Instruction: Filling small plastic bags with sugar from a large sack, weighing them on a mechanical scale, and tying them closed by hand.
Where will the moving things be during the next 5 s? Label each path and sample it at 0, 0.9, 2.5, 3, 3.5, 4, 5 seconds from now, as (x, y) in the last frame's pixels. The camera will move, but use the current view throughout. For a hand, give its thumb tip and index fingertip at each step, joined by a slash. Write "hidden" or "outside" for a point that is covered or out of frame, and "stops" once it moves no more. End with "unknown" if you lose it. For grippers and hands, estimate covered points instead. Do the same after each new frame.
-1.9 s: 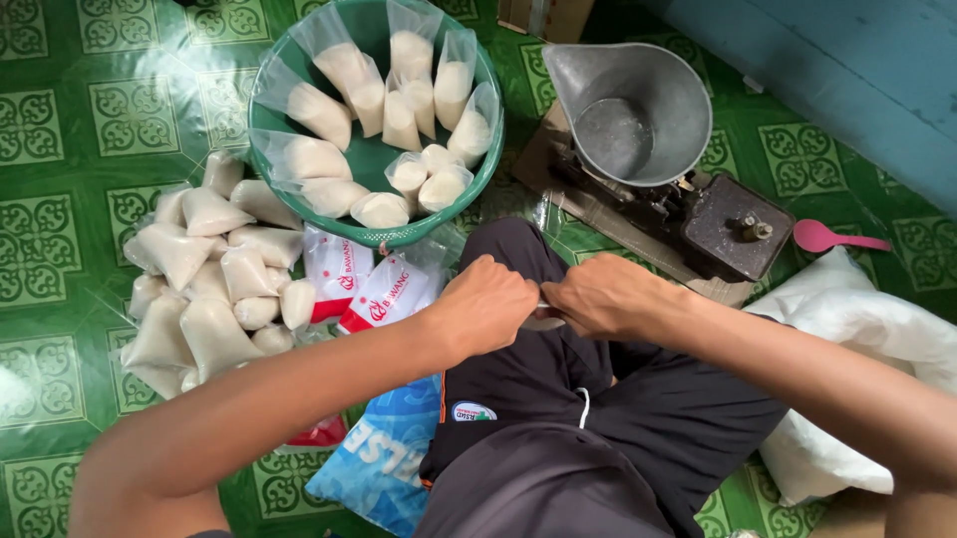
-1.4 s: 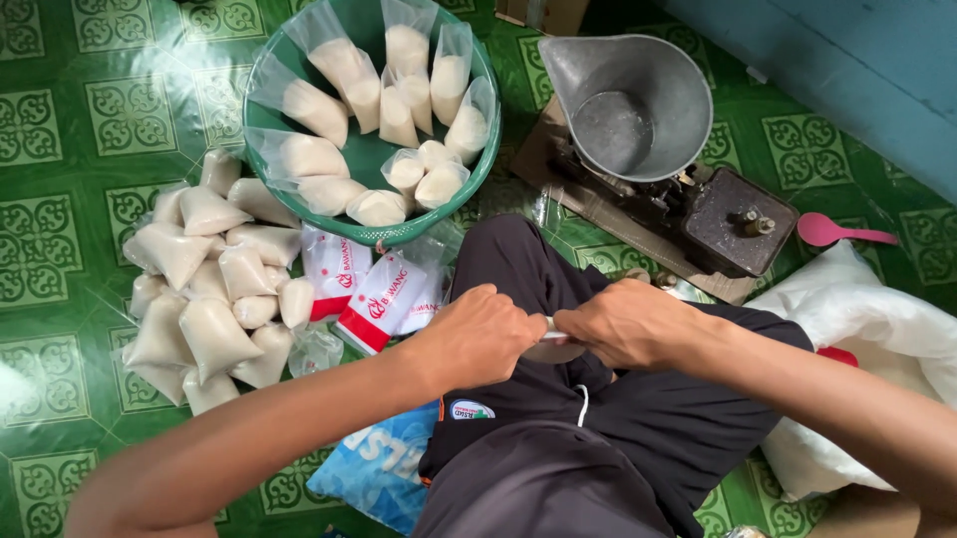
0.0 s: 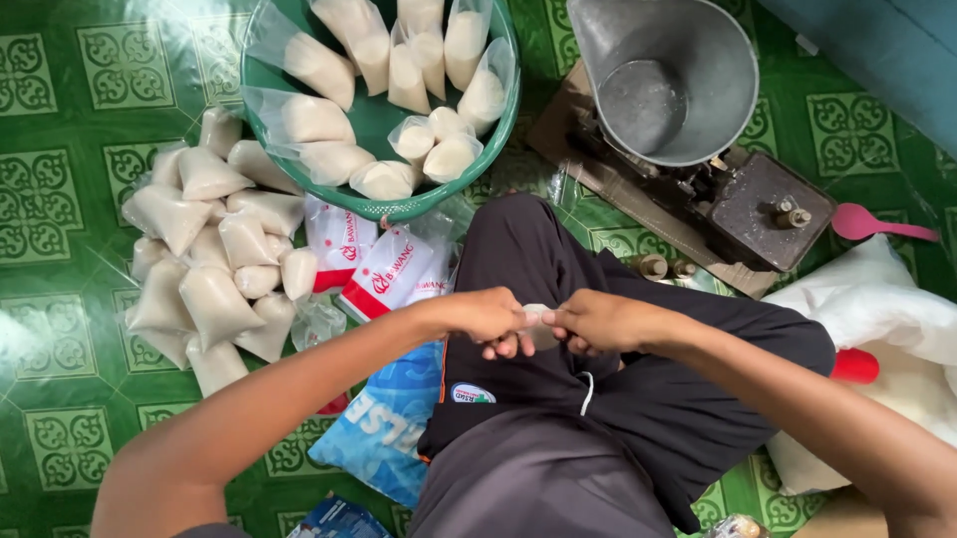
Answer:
small plastic bag of sugar: (537, 327) (539, 326) outside (683, 416) (647, 420) (603, 301) (644, 399)
left hand: (529, 319)/(529, 351) (540, 343)/(546, 374) (729, 402)/(715, 417) (654, 385)/(607, 361) (636, 390)/(609, 390) (606, 311)/(583, 343) (611, 403)/(566, 388)
right hand: (553, 317)/(567, 343) (558, 338)/(554, 358) outside (752, 371)/(753, 366) (670, 398)/(698, 383) (640, 316)/(636, 343) (689, 353)/(679, 347)

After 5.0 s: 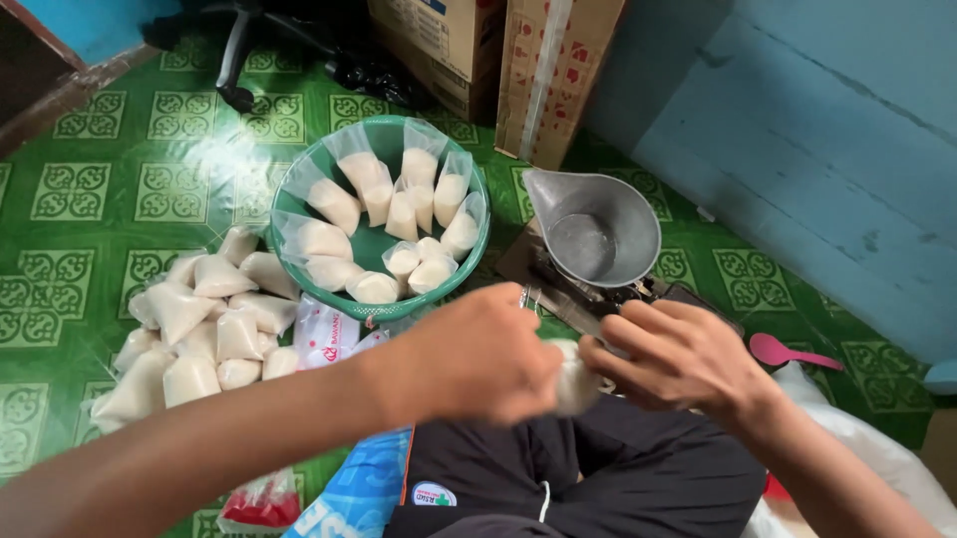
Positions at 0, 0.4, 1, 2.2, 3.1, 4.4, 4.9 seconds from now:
small plastic bag of sugar: (570, 377) (508, 357) (485, 344) stops
left hand: (547, 376)/(519, 368) (495, 345)/(484, 365) (473, 327)/(485, 348) (497, 340)/(491, 334) (493, 343)/(495, 324) (492, 347)/(495, 333) (497, 342)/(486, 345)
right hand: (597, 346)/(591, 344) (525, 338)/(539, 358) (512, 325)/(505, 342) (502, 340)/(509, 324) (502, 333)/(495, 337) (492, 344)/(500, 349) (501, 332)/(501, 345)

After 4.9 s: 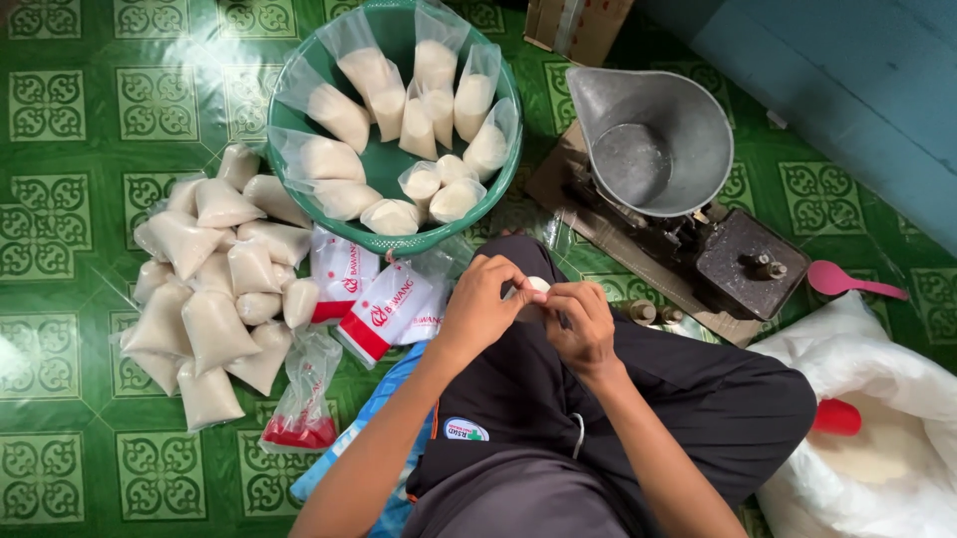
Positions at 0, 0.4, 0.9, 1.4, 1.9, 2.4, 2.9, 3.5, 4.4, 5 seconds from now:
left hand: (538, 294)/(525, 297) (526, 289)/(506, 296) (529, 301)/(519, 301) (522, 286)/(522, 308) (531, 281)/(521, 303) (541, 282)/(528, 297) (541, 290)/(544, 290) (541, 280)/(529, 279) (538, 302)/(535, 263) (531, 292)/(540, 278)
right hand: (545, 287)/(545, 302) (556, 309)/(550, 312) (533, 310)/(545, 308) (555, 294)/(560, 303) (553, 290)/(555, 296) (544, 270)/(552, 293) (545, 284)/(551, 265) (545, 285)/(538, 276) (556, 284)/(543, 293) (539, 293)/(548, 293)

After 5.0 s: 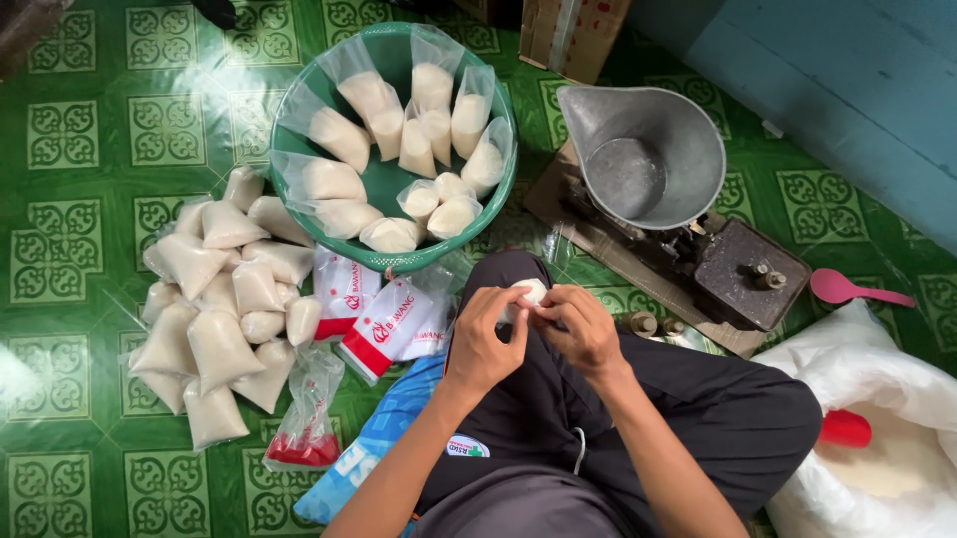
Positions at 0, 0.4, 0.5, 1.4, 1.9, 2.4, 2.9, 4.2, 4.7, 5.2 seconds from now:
small plastic bag of sugar: (526, 297) (533, 295) (533, 295) (529, 299) (551, 293) (526, 334) (313, 309) (190, 313) stops
small plastic bag of sugar: (416, 146) (416, 146) (416, 146) (416, 146) (416, 146) (416, 146) (416, 146) (416, 146) (402, 121) (448, 192)
left hand: (523, 306)/(532, 292) (531, 304)/(527, 306) (530, 304)/(524, 306) (524, 276)/(512, 285) (428, 345)/(422, 346) (436, 379)/(421, 372) (436, 375)/(423, 365) unknown
right hand: (532, 307)/(541, 307) (529, 303)/(541, 313) (530, 303)/(539, 312) (527, 315)/(537, 310) (591, 295)/(553, 285) (531, 321)/(503, 308) (296, 318)/(311, 311) (416, 143)/(422, 114) (393, 119)/(388, 118) (466, 209)/(432, 179)

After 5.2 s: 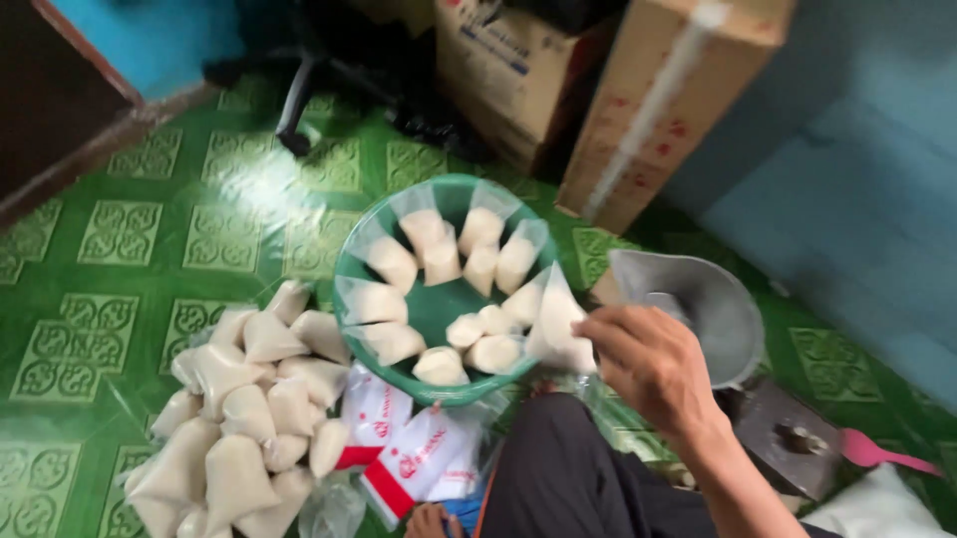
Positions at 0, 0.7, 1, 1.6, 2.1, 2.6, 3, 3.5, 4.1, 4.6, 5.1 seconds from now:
small plastic bag of sugar: (559, 329) outside outside outside outside outside outside outside (678, 537) outside outside
left hand: (454, 514)/(444, 513) outside outside outside outside outside outside outside outside outside outside
right hand: (598, 352)/(581, 329) outside outside outside outside outside outside outside outside/(649, 492) outside/(626, 488) outside

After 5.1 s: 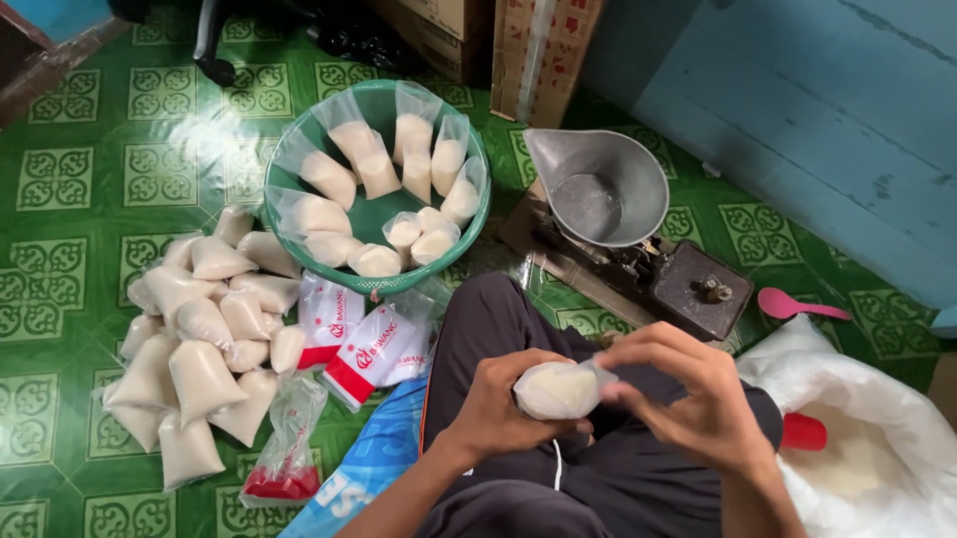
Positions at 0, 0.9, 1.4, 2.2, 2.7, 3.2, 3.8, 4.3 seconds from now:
small plastic bag of sugar: (558, 390) (543, 415) (560, 460) (520, 349) (500, 308) (481, 317) (509, 323) (504, 323)
left hand: (581, 428)/(570, 372) (577, 436)/(574, 415) (583, 488)/(592, 452) (541, 369)/(531, 334) (500, 333)/(487, 304) (481, 337)/(462, 310) (482, 356)/(479, 329) (475, 344)/(477, 326)
right hand: (607, 395)/(603, 365) (553, 370)/(582, 384) (563, 408)/(618, 418) (547, 351)/(546, 319) (520, 298)/(513, 306) (503, 307)/(501, 310) (509, 312)/(509, 314) (520, 323)/(520, 316)

